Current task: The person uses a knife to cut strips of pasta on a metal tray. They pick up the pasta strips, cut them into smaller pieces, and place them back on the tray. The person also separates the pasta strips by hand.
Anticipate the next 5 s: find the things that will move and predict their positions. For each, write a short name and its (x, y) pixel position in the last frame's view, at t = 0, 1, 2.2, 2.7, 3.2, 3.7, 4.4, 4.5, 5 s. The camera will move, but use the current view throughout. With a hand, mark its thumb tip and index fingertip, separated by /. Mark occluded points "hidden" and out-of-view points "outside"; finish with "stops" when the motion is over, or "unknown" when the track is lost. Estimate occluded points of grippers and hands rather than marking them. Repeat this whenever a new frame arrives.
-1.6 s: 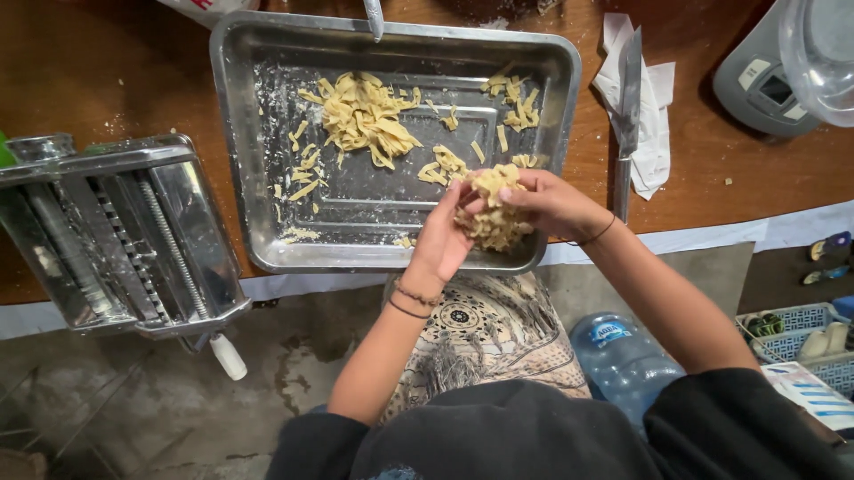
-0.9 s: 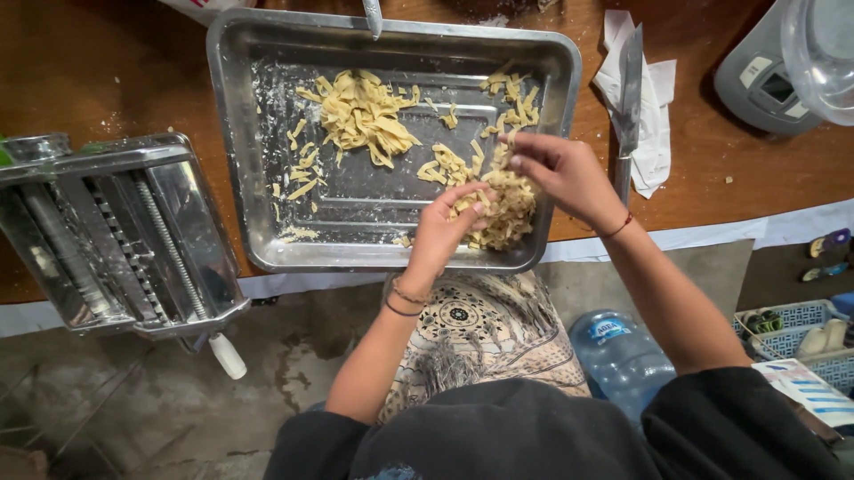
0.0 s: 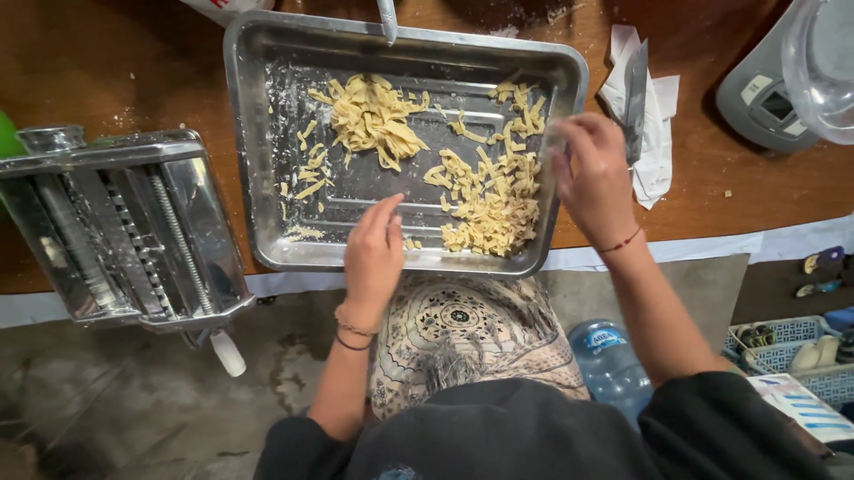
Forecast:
rectangular metal tray: (403, 149) (429, 151) stops
bunch of short cut pasta pieces: (494, 200) (494, 200) (533, 172) (527, 176) (512, 199) (504, 183) stops
left hand: (396, 220)/(403, 198) (426, 134)/(427, 130) (401, 215)/(407, 201) (385, 218)/(391, 205) (364, 213)/(371, 198) (379, 189)/(325, 147) (384, 192)/(335, 145) (383, 189)/(334, 143) (359, 182)/(339, 143)
right hand: (554, 148)/(553, 124) (629, 139)/(648, 109) (475, 213)/(466, 203) (487, 206)/(475, 197) (509, 143)/(502, 134) (524, 126)/(517, 115) (478, 113)/(478, 88) (464, 118)/(472, 76) (419, 143)/(423, 121)

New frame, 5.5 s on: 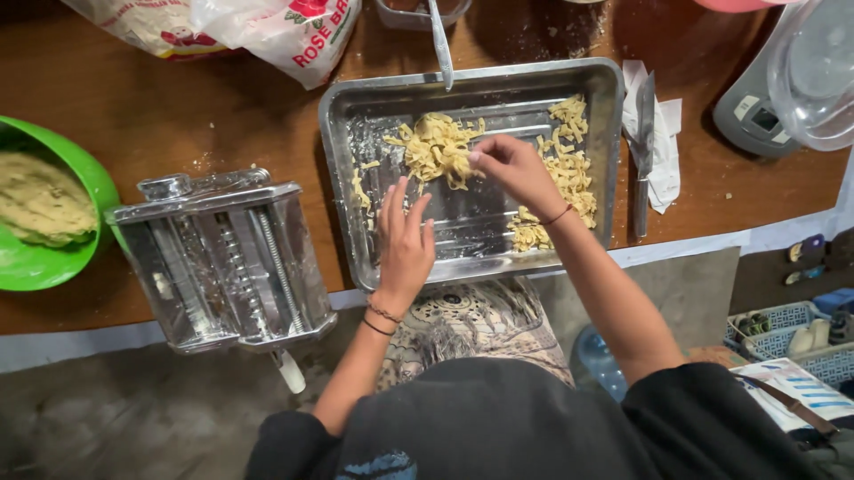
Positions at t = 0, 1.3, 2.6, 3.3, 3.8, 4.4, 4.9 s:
steel kitchen knife: (645, 156) (645, 156) (648, 148) (688, 175) (477, 252) (414, 247) (411, 246)
clump of long pasta strips: (443, 152) (536, 258) (440, 152) stops
single pasta strip: hidden (457, 229) (384, 221) (470, 248) (454, 264) (423, 260) (420, 256)
left hand: (430, 219)/(429, 194) (440, 174)/(467, 165) (401, 236)/(408, 204) (467, 256)/(481, 246) (455, 253)/(465, 253) (398, 249)/(414, 252) (393, 249)/(404, 243)
right hand: (471, 159)/(470, 156) (570, 294)/(557, 290) (635, 187)/(656, 175) (638, 200)/(644, 191) (493, 283)/(486, 246) (450, 274)/(436, 251) (448, 260)/(430, 244)

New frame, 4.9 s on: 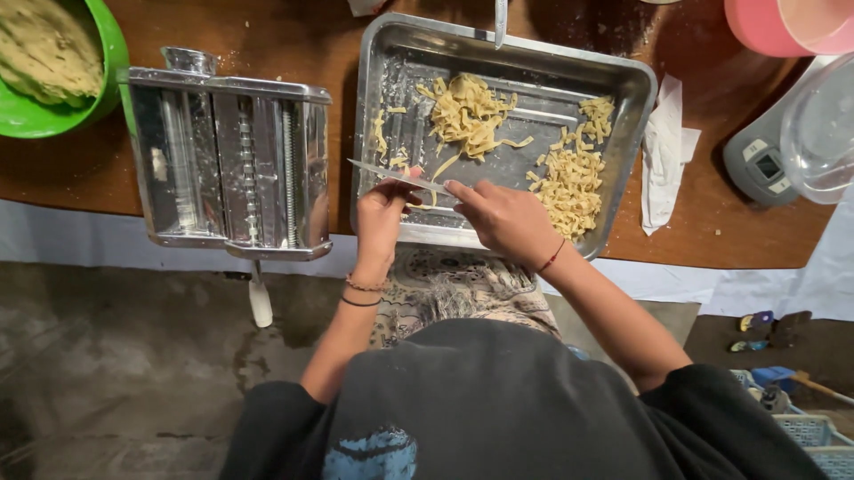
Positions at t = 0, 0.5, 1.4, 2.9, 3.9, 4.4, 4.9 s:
steel kitchen knife: (427, 185) (420, 175) (460, 177) (492, 217) (490, 192) (508, 174) (474, 212)
single pasta strip: (432, 199) (428, 195) (457, 199) (491, 197) (490, 208) (486, 211) (481, 201)
left hand: (408, 185)/(421, 182) (401, 178)/(412, 182) (459, 193)/(466, 192) (483, 215)/(490, 221) (485, 215)/(492, 210) (482, 222)/(490, 212) (475, 218)/(478, 212)
right hand: (460, 207)/(448, 186) (454, 191)/(442, 175) (465, 202)/(466, 198) (502, 243)/(505, 218) (483, 220)/(486, 211) (494, 207)/(499, 201) (498, 242)/(493, 220)

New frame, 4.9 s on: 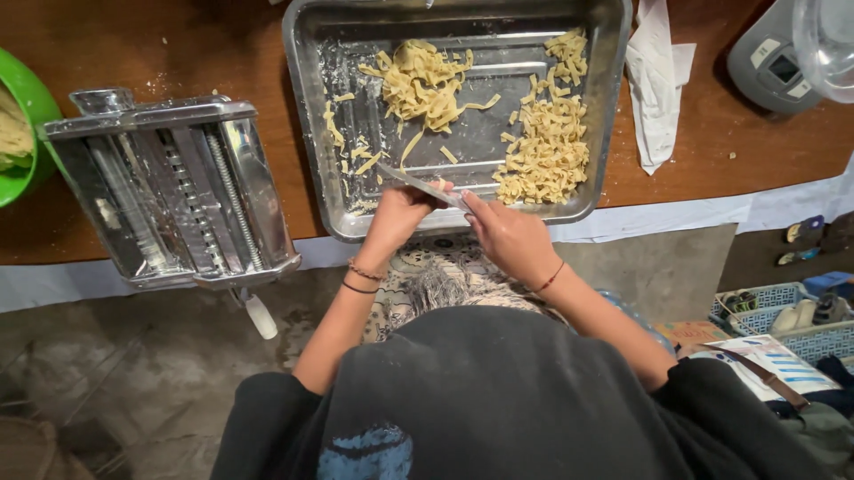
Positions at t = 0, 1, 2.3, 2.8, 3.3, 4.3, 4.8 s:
steel kitchen knife: (442, 195) (456, 201) (424, 124) (462, 145) (442, 144) (446, 144) (456, 131)
single pasta strip: (442, 185) hidden (445, 159) stops
left hand: (444, 201)/(448, 193) (465, 218)/(469, 212) (426, 196)/(434, 184) (424, 196)/(433, 183) (434, 195)/(442, 183) (443, 176)/(442, 160) (413, 172)/(423, 149)
right hand: (474, 221)/(465, 199) (461, 217)/(449, 198) (428, 159)/(440, 151) (471, 186)/(478, 181) (452, 180)/(460, 169) (447, 191)/(456, 185) (456, 171)/(463, 164)

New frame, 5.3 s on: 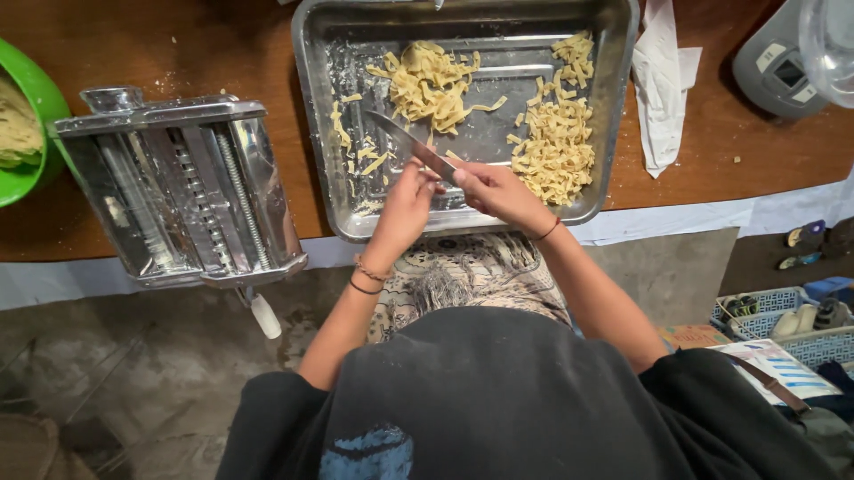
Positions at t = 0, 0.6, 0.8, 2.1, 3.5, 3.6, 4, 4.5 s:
steel kitchen knife: (430, 157) (442, 154) (445, 152) (460, 173) (400, 176) (409, 177) (460, 150) (448, 178)
thin pasta strip: (430, 149) (433, 180) (441, 180) (448, 171) (403, 166) (413, 165) (452, 170) (451, 174)
left hand: (433, 186)/(433, 156) (433, 190)/(439, 164) (437, 190)/(447, 184) (445, 182)/(452, 176) (409, 178)/(415, 167) (414, 178)/(424, 168) (444, 183)/(454, 174) (454, 186)/(458, 185)
right hand: (456, 171)/(439, 173) (472, 168)/(451, 162) (480, 166)/(458, 159) (480, 190)/(465, 173) (429, 184)/(411, 157) (440, 186)/(415, 164) (492, 168)/(470, 151) (476, 194)/(460, 173)

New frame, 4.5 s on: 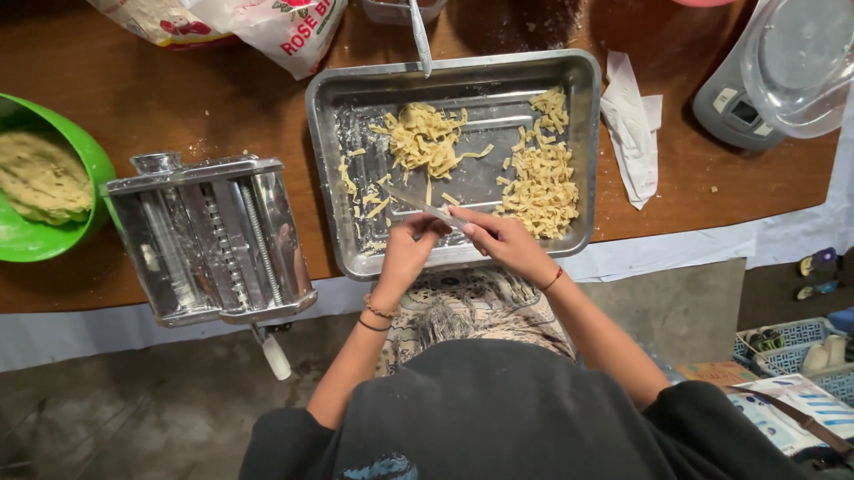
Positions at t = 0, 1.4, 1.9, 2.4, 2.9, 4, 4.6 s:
steel kitchen knife: (442, 215) (449, 221) (461, 201) (462, 194) (445, 223) (439, 227) (458, 263)
left hand: (448, 222)/(452, 221) (451, 228)/(458, 230) (451, 227)/(456, 222) (444, 224)/(452, 217) (450, 225)/(453, 223) (453, 226)/(457, 215) (442, 270)/(442, 265)
right hand: (468, 227)/(452, 210) (472, 232)/(454, 214) (488, 215)/(469, 200) (492, 210)/(468, 200) (469, 239)/(458, 217) (471, 245)/(452, 228) (507, 280)/(462, 258)

